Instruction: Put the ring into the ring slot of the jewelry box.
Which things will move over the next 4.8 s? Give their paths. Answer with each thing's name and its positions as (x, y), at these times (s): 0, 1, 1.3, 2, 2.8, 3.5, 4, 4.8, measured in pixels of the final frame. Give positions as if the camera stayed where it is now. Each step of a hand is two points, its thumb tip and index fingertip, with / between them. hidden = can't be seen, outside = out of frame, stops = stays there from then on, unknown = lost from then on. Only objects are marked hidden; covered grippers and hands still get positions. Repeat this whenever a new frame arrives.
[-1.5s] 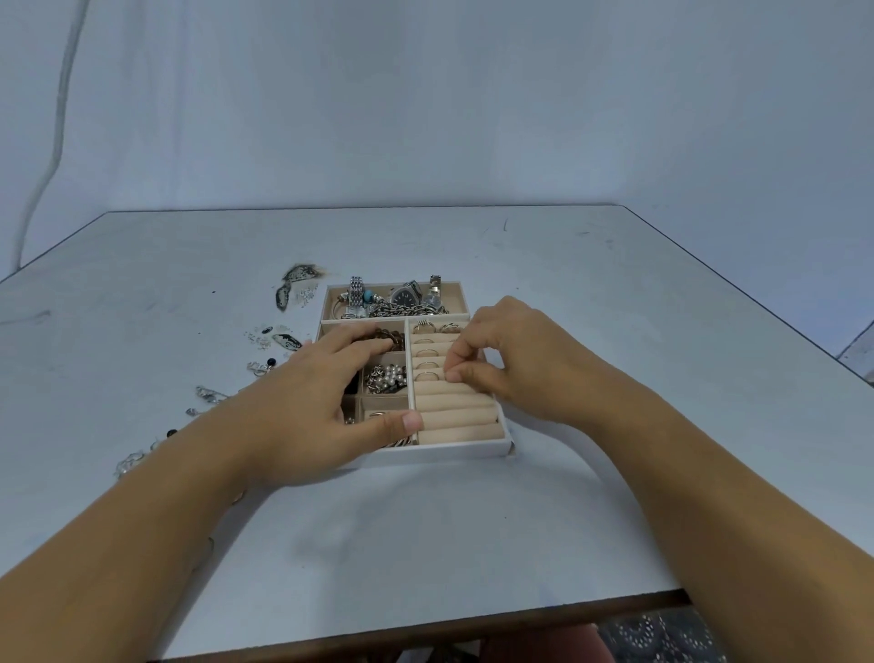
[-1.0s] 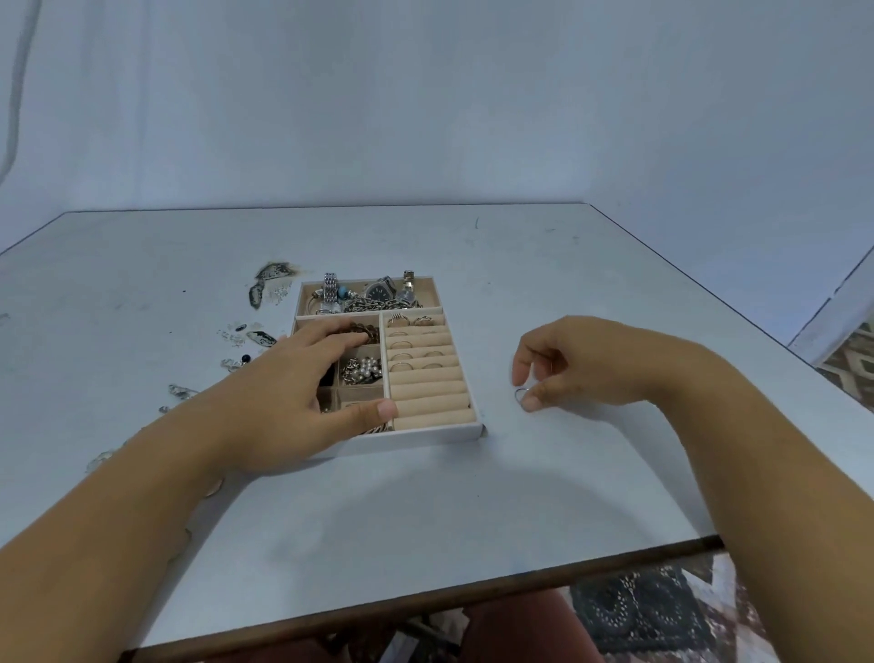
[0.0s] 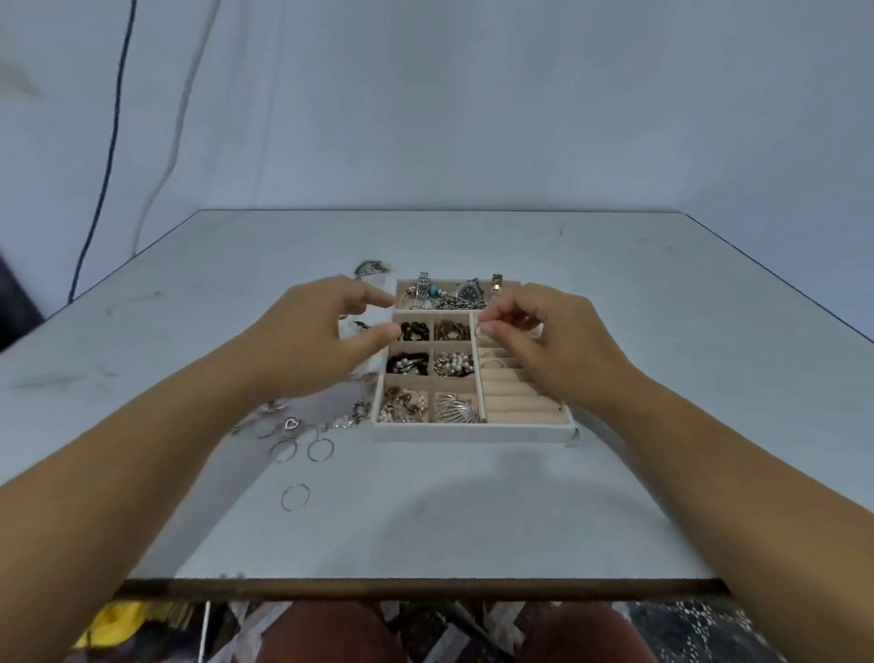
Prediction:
thin silver ring: (481, 325) (461, 354) (496, 337) (538, 356) (530, 367) (523, 380) hidden hidden
thin silver ring: (320, 448) (322, 443) (324, 435) (500, 364) (494, 377) stops
left hand: (403, 326)/(402, 299) (334, 459)/(328, 439) (348, 448)/(332, 425) (500, 364)/(504, 367) (480, 404)/(463, 327) (475, 405)/(460, 327) (360, 357)/(362, 309) (276, 396)/(284, 390)
right hand: (483, 325)/(482, 321) (463, 353)/(459, 348) (499, 339)/(495, 337) (540, 349)/(539, 344) (526, 363)/(527, 359) (517, 374)/(508, 372) (449, 370)/(448, 354) (309, 388)/(304, 374)

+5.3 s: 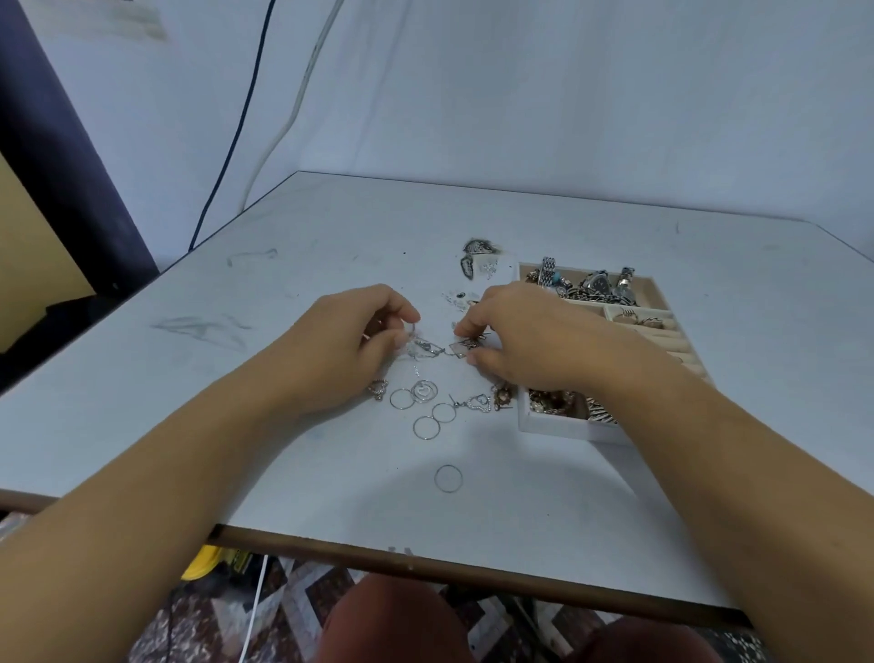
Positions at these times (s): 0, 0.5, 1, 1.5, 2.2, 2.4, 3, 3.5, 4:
silver dangling chain earring: (411, 342) (400, 308) (389, 306) (389, 309) (518, 256) (564, 265) (564, 322) hidden hidden
silver dangling chain earring: (429, 349) (429, 349) (416, 343) (448, 316) (609, 219) (665, 226) (695, 212) (680, 209) (628, 229)
left hand: (401, 329)/(418, 322) (394, 306)/(404, 272) (384, 292)/(394, 267) (379, 299)/(388, 265) (506, 253)/(520, 212) (552, 268)/(568, 226) (557, 315)/(579, 282) (549, 365)/(524, 305) (532, 393)/(504, 317)
right hand: (464, 346)/(452, 326) (456, 341)/(446, 337) (414, 347)/(408, 326) (451, 290)/(446, 301) (610, 213)/(597, 190) (661, 211)/(652, 196) (682, 201)/(689, 182) (663, 195)/(672, 174) (620, 223)/(619, 206)

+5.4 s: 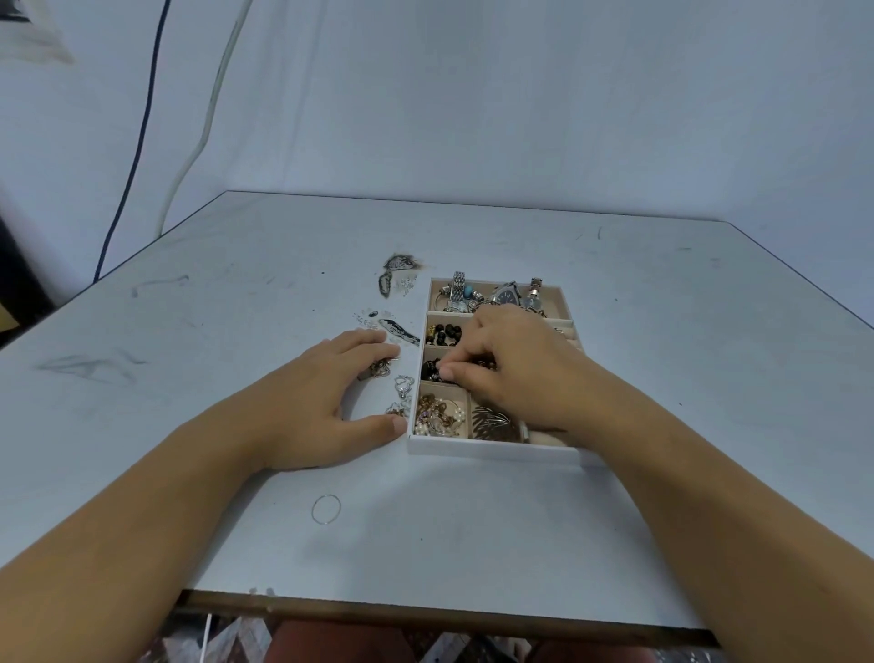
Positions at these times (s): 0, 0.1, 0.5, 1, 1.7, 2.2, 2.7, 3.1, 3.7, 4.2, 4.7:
black stud dangling earring: (382, 351) (382, 351) (382, 351) (384, 351) (369, 317) (302, 301) (301, 317) (361, 305) (478, 314) (491, 367) hidden
small silver earring: hidden hidden (380, 367) (380, 367) (380, 367) (380, 367) (378, 360) (479, 322) (544, 329) stops
left hand: (405, 422)/(405, 339) (404, 420)/(405, 339) (371, 351)/(387, 330) (381, 343)/(398, 340) (356, 306)/(359, 317) (285, 293)/(294, 302) (283, 311)/(293, 316) (350, 300)/(357, 305) (472, 314)/(482, 316) (494, 361)/(498, 361) (478, 350)/(483, 327)
right hand: (438, 363)/(434, 364) (442, 365)/(430, 357) (479, 367)/(479, 321) (483, 387)/(477, 333) (483, 387)/(475, 337) (379, 358)/(380, 344) (366, 352)/(382, 350) (477, 317)/(480, 317) (550, 327)/(553, 330) (548, 331)/(551, 332) (545, 334)/(547, 334)

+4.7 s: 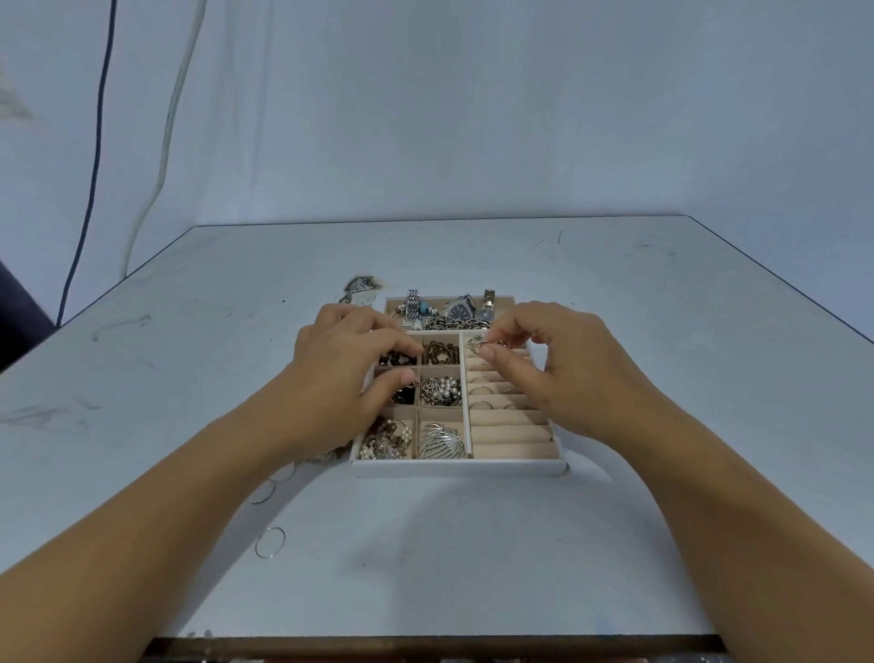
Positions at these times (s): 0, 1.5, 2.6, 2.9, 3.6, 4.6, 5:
thin silver ring: (258, 422) (258, 422) (258, 416) (205, 397) (197, 391) (484, 395) (492, 418)
thin silver ring: (258, 440) (258, 440) (258, 440) (258, 440) (256, 441) (535, 378) (529, 383)
left hand: (421, 369)/(427, 345) (245, 392)/(268, 366) (263, 419)/(251, 413) (207, 396)/(192, 394) (195, 396)/(187, 389) (484, 398)/(483, 392) (503, 415)/(499, 412)
right hand: (481, 348)/(484, 348) (354, 390)/(351, 339) (342, 409)/(342, 362) (306, 424)/(298, 394) (247, 445)/(259, 435) (535, 376)/(536, 373) (529, 382)/(532, 376)

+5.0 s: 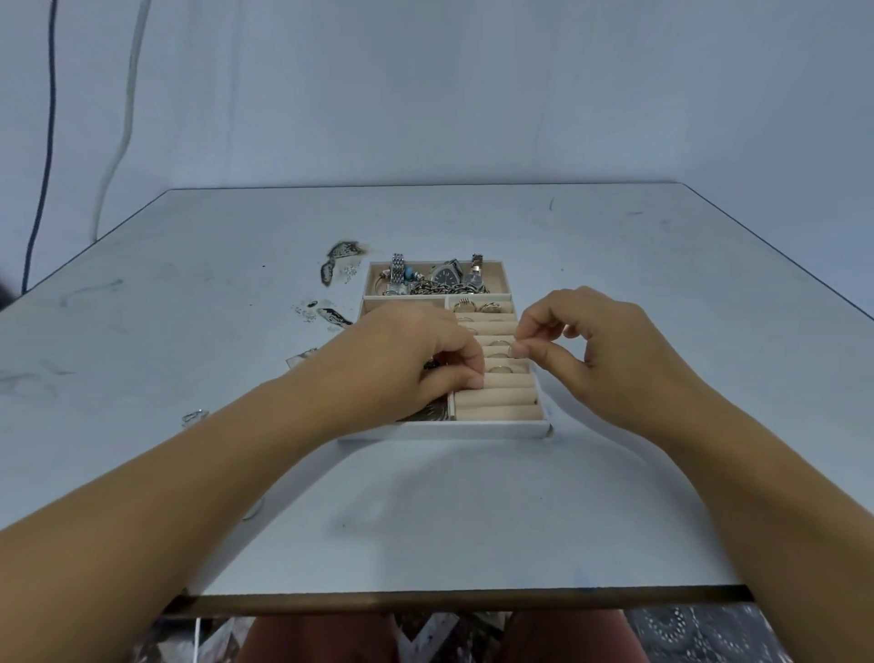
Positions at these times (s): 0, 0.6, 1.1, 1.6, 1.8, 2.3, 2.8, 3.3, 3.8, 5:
thin silver ring: (515, 346) (503, 362) (496, 385) hidden hidden hidden hidden hidden hidden hidden
silver heart earring: (337, 375) (337, 375) (337, 375) (337, 375) (337, 375) (337, 375) (338, 375) (275, 356) (228, 344) (271, 354)
silver heart earring: (301, 418) (301, 418) (301, 418) (301, 418) (301, 418) (301, 418) (301, 418) (301, 418) (301, 418) (336, 334)
left hand: (487, 377)/(484, 375) (433, 383)/(430, 315) (433, 390)/(429, 314) (404, 354)/(397, 275) (298, 307)/(299, 246) (291, 377)/(306, 350) (345, 371)/(345, 360) (274, 347)/(268, 356) (226, 344)/(233, 336) (269, 353)/(272, 354)
right hand: (514, 345)/(517, 338) (503, 359)/(506, 359) (496, 376)/(488, 378) (476, 358)/(461, 358) (379, 357)/(358, 317) (339, 354)/(321, 320) (343, 356)/(324, 323) (341, 359)/(326, 329) (275, 418)/(281, 381) (339, 319)/(341, 338)

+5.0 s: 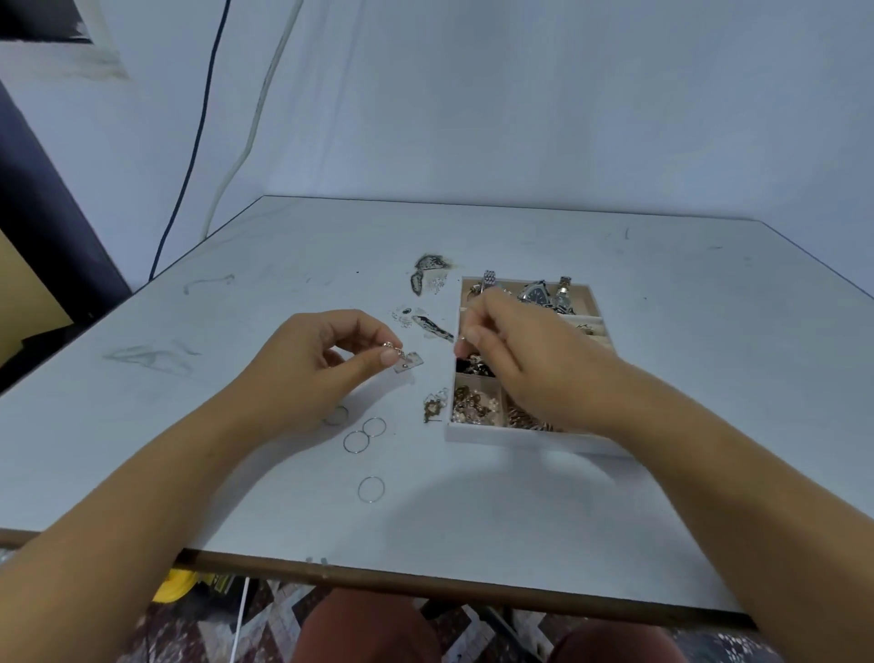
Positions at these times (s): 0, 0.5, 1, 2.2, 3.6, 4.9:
silver heart earring: (395, 353) (507, 367) (534, 400) hidden hidden hidden
silver heart earring: (460, 340) (563, 342) (573, 350) (527, 401) hidden hidden
gold flower earring: (433, 406) hidden hidden hidden (423, 392) (407, 362)
left hand: (397, 352)/(398, 354) (507, 363)/(514, 366) (536, 390)/(539, 392) (514, 420)/(497, 336) (422, 385)/(436, 383) (392, 349)/(402, 354)
right hand: (467, 327)/(466, 344) (567, 335)/(569, 348) (577, 342)/(580, 354) (524, 391)/(518, 390) (461, 392)/(450, 341) (468, 378)/(457, 366)

